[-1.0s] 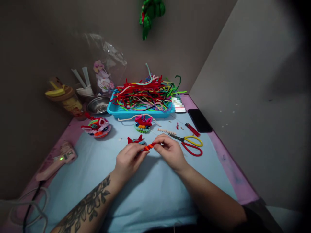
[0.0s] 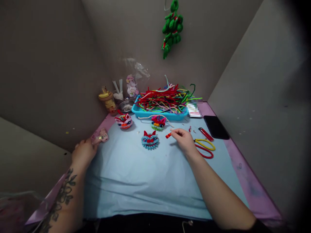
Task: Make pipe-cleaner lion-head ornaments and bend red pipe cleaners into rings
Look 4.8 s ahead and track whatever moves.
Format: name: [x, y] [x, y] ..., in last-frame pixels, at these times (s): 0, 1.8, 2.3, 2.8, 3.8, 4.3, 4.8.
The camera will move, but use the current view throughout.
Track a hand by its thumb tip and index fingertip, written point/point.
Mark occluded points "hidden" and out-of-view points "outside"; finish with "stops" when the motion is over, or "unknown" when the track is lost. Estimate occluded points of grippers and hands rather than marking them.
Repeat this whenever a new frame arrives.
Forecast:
small red-orange pipe-cleaner coil: [168, 135] [168, 135] [166, 136] [167, 135] [165, 139] [168, 150] [164, 145]
pink hot glue gun: [98, 138] hidden hidden hidden [151, 158] [121, 148] [99, 137]
right hand: [171, 132]/[172, 135] [169, 133]/[171, 136] [168, 134]/[170, 136] [168, 133]/[170, 136] [166, 135]/[167, 137] [170, 147]/[169, 151] [167, 141]/[165, 144]

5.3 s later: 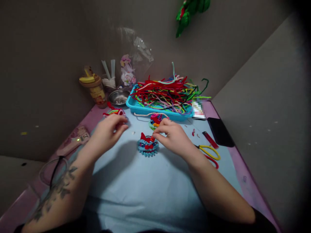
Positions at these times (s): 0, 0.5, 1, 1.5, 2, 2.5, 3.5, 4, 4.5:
left hand: [126, 126]/[125, 123] [136, 131]/[138, 130] [136, 133]/[139, 130] [136, 133]/[138, 132] [135, 132]/[139, 131] [143, 143]/[143, 129] [147, 148]/[149, 126] unknown
right hand: [155, 134]/[153, 137] [151, 132]/[149, 135] [150, 135]/[148, 137] [150, 136]/[149, 139] [149, 137]/[147, 133] [149, 134]/[147, 137] [151, 134]/[148, 138] [150, 135]/[148, 138] [152, 128]/[150, 131]

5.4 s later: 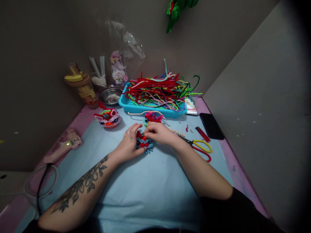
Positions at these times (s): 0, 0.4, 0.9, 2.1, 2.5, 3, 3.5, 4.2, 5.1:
small red-orange pipe-cleaner coil: [144, 137] [144, 137] [143, 137] [143, 138] [144, 136] [144, 136] [143, 136] [128, 117] [128, 114]
blue lion-head ornament with red ears: [145, 143] [145, 143] [143, 144] [143, 144] [143, 144] [143, 144] [141, 144] [128, 124] [128, 120]
left hand: [143, 148]/[142, 125] [144, 149]/[142, 125] [137, 134]/[134, 122] [134, 135]/[138, 135] [133, 131]/[138, 128] [124, 129]/[128, 120] [90, 125]/[99, 116] [68, 114]/[74, 113] [112, 124]/[114, 121]
right hand: [146, 135]/[146, 138] [146, 134]/[144, 136] [144, 136]/[142, 134] [144, 135]/[143, 137] [151, 128]/[146, 126] [158, 133]/[155, 135] [149, 146]/[146, 139] [137, 127]/[136, 118] [140, 127]/[137, 122]

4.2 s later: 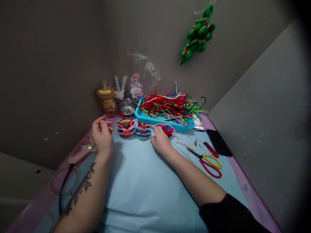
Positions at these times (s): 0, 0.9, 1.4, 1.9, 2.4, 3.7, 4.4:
pale pink pipe cleaner: [159, 124] [161, 124] [166, 108] [173, 87] [164, 113] hidden hidden
left hand: [103, 119]/[105, 118] [134, 131]/[135, 129] [134, 133]/[136, 131] [137, 135]/[139, 132] [140, 137]/[143, 134] [144, 140]/[146, 136] [145, 141]/[148, 138]
right hand: [151, 136]/[151, 128] [155, 136]/[151, 132] [154, 120]/[152, 122] [185, 92]/[181, 93] [164, 121]/[165, 121] [162, 122]/[161, 121] [160, 126]/[161, 126]

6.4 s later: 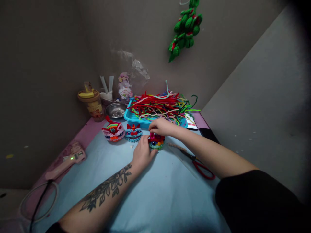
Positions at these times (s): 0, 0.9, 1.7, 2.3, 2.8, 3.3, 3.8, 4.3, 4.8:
left hand: [155, 150]/[151, 137] [153, 144]/[153, 144] [154, 143]/[155, 144] [154, 143]/[155, 144] [154, 144]/[155, 144] [154, 144]/[155, 144] [154, 144]/[155, 144] [152, 142]/[153, 139] [142, 138]/[142, 135]
right hand: [152, 131]/[150, 132] [154, 135]/[150, 135] [157, 134]/[153, 135] [156, 136]/[153, 137] [154, 136]/[151, 136] [156, 135]/[151, 134] [155, 135]/[151, 132] [173, 133]/[168, 133] [160, 144]/[160, 134]

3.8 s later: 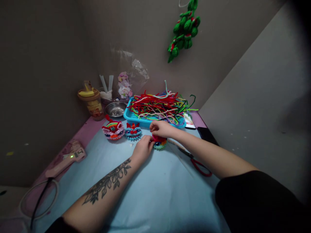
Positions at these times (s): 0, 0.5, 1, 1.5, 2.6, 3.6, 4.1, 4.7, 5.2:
green and magenta lion-head ornament: [159, 142] [160, 140] [155, 136] [151, 132] stops
left hand: [153, 143]/[154, 143] [151, 141]/[152, 138] [141, 136]/[141, 133] [136, 134]/[136, 131] [111, 139]/[114, 138] [132, 152]/[138, 152] [133, 155]/[139, 157] stops
right hand: [154, 133]/[150, 131] [171, 132]/[167, 132] [159, 143]/[159, 133] [159, 148]/[162, 147] [174, 152]/[171, 149] [175, 146]/[170, 142] [168, 109]/[163, 107] [154, 118]/[151, 122] [158, 105]/[157, 106]

